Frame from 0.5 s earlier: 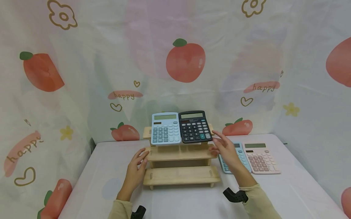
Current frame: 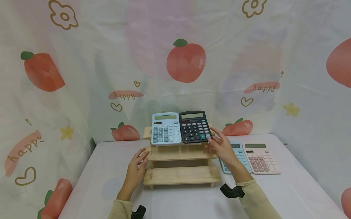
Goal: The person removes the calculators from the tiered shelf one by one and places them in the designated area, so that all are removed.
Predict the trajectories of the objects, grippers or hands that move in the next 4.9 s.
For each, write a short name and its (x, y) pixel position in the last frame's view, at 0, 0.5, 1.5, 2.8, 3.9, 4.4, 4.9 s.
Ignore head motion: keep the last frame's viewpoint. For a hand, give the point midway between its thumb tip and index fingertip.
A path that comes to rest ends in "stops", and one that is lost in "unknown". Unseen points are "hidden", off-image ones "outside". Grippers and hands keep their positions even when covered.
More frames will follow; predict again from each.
black calculator: (195, 127) (195, 127) (195, 127) (200, 128) (209, 131) (218, 133) (227, 135)
right hand: (216, 132) (215, 132) (215, 133) (220, 135) (230, 138) (238, 140) (248, 143)

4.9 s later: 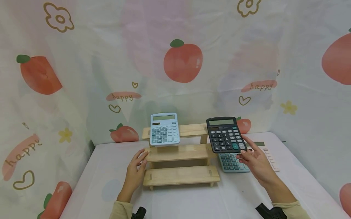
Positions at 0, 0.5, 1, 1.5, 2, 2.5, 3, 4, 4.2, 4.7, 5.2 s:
black calculator: (225, 134) (235, 138) (237, 144) (240, 155) (244, 165) (246, 175) (248, 183) stops
right hand: (247, 142) (256, 145) (259, 151) (262, 161) (267, 172) (271, 183) (273, 193) (272, 194) (271, 194) (270, 192) (269, 191)

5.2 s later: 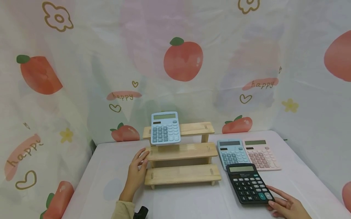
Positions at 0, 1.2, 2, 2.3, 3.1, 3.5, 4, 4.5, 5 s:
right hand: (270, 190) (273, 193) (271, 193) (271, 193) (275, 189) (274, 184) (261, 176) (248, 173) (235, 164)

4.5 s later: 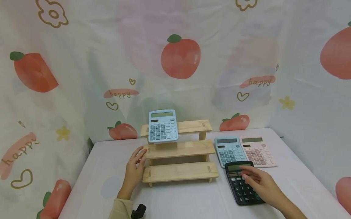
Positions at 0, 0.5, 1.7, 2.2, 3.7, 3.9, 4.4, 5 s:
light blue calculator: (163, 126) (163, 126) (163, 126) (163, 126) (163, 127) (164, 127) (166, 130) (169, 135)
right hand: (245, 170) (232, 161) (202, 143) (191, 138) (181, 131) (182, 132) (185, 135) (188, 140)

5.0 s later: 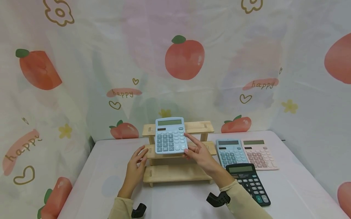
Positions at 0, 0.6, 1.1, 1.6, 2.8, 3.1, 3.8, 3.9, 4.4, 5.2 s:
light blue calculator: (171, 135) (177, 139) (183, 144) (192, 147) (213, 156) (219, 156) (229, 158) (231, 158) (237, 160) (250, 162)
right hand: (190, 141) (197, 146) (205, 150) (215, 154) (236, 161) (241, 162) (252, 163) (254, 163) (261, 164) (273, 168)

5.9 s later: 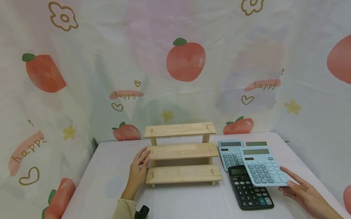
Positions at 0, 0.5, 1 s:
light blue calculator: (263, 166) (268, 169) (273, 172)
right hand: (287, 172) (292, 175) (298, 176)

